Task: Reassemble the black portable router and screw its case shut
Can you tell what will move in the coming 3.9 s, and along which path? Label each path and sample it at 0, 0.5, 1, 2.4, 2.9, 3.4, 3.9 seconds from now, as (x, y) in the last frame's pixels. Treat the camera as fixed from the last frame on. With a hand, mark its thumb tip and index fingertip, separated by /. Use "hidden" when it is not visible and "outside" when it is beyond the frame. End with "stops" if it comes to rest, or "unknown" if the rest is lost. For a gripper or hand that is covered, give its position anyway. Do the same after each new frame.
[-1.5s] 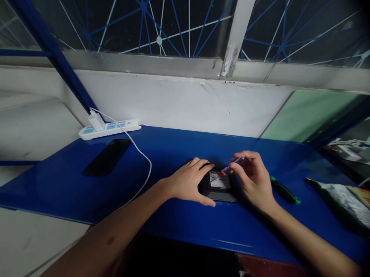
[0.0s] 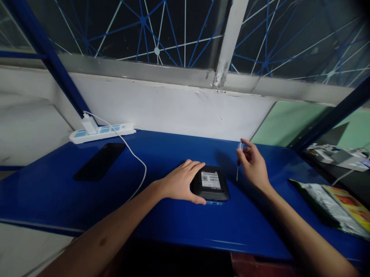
small screwdriver with clear blue and red handle: (239, 157) (230, 177) (228, 169) (230, 174) stops
screwdriver with green and black handle: (267, 188) (267, 188) (267, 188) (274, 179) (274, 182) (256, 178) (256, 178)
black router cover with white label and inner metal plate: (211, 182) (209, 180) (208, 180) (205, 182) stops
black router body with green circuit board: (212, 200) (210, 199) (208, 196) (206, 198) (206, 199) (203, 197) (203, 198)
left hand: (205, 208)/(207, 165) (203, 205)/(206, 164) (202, 204)/(205, 164) (199, 208)/(196, 160) (198, 203)/(196, 161) stops
right hand: (237, 150)/(240, 140) (224, 165)/(223, 160) (224, 162)/(225, 156) (269, 188)/(273, 184) (275, 188)/(281, 182) (261, 183)/(265, 174) (260, 184)/(265, 173)

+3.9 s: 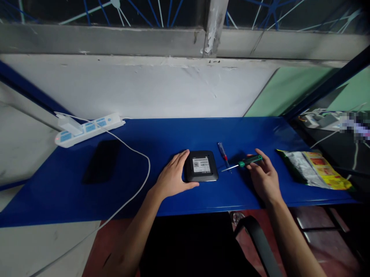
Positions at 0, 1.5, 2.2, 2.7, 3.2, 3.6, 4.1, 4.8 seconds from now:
screwdriver with green and black handle: (247, 161) (252, 164) (240, 159) (252, 175) (248, 182) (241, 181) (241, 178) (240, 176)
right hand: (250, 162)/(255, 150) (253, 166)/(265, 150) (237, 161)/(245, 138) (254, 178)/(261, 168) (249, 187)/(249, 178) (242, 185)/(243, 176) (243, 184)/(241, 173) (242, 183)/(243, 173)

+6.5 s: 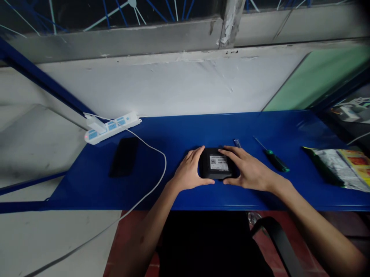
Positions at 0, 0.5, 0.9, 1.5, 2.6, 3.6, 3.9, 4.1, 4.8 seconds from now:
black router cover with white label and inner metal plate: (219, 163) (218, 162) (223, 146) (224, 147) (222, 149) (219, 149) (220, 150) (222, 151) (224, 145)
black router body with green circuit board: (219, 177) (219, 177) (222, 168) (183, 162) (197, 153) stops
left hand: (214, 183)/(206, 146) (214, 184)/(204, 144) (213, 182)/(203, 145) (174, 177)/(168, 147) (218, 170)/(219, 132) (212, 167)/(213, 133) (216, 168)/(220, 132) (225, 170)/(232, 133) (229, 165)/(231, 128)
right hand: (224, 182)/(219, 151) (225, 181)/(219, 146) (227, 164)/(226, 131) (228, 164)/(230, 130) (226, 169)/(228, 134) (226, 169)/(228, 133) (226, 169)/(229, 134) (226, 170)/(229, 135) (225, 172)/(235, 127)

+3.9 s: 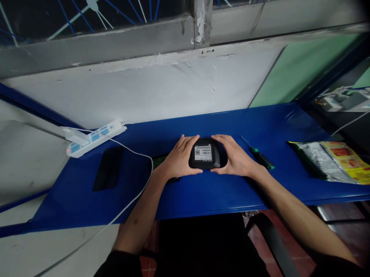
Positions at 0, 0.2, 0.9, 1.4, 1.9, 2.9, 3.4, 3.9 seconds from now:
black router cover with white label and inner metal plate: (203, 154) (206, 155) (206, 150) (209, 147) (207, 144) (207, 147) (191, 137) (208, 165)
left hand: (203, 172)/(202, 136) (210, 173)/(213, 137) (211, 170)/(210, 133) (209, 168)/(204, 129) (203, 160)/(199, 127) (202, 164)/(201, 131) (194, 155)/(182, 121) (208, 187)/(199, 149)
right hand: (211, 173)/(211, 137) (211, 174)/(210, 139) (210, 177)/(215, 130) (210, 171)/(215, 129) (210, 164)/(216, 128) (212, 167)/(218, 128) (218, 148)/(220, 128) (225, 144)/(224, 132)

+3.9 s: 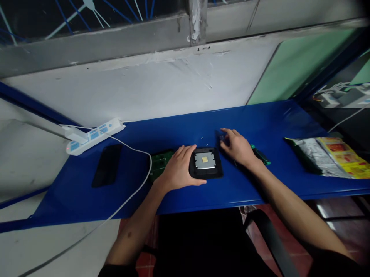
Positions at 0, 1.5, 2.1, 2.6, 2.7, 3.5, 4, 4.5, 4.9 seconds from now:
small screwdriver with clear blue and red handle: (225, 142) (221, 144) (217, 144) stops
left hand: (205, 183)/(196, 146) (210, 187)/(202, 152) stops
right hand: (222, 141)/(221, 129) (221, 142)/(224, 130) (215, 148)/(219, 135) (214, 149)/(214, 136) (215, 150)/(213, 137) (218, 148)/(217, 135) (219, 155)/(219, 138) (223, 145)/(218, 135) (220, 144)/(219, 134)

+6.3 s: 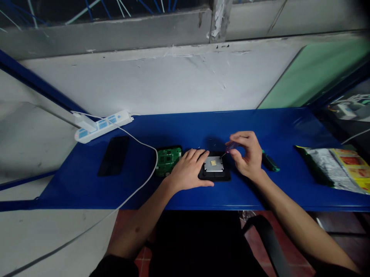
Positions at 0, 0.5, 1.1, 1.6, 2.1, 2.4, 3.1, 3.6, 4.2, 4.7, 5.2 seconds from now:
right hand: (229, 150)/(230, 140) (233, 148)/(231, 137) (229, 148)/(230, 137) (232, 149)/(231, 139) (239, 146)/(232, 137) (232, 147)/(231, 135) (233, 146)/(231, 136) (236, 147)/(234, 136) (230, 146)/(235, 136) (231, 144)/(233, 132) (245, 140)/(246, 128)

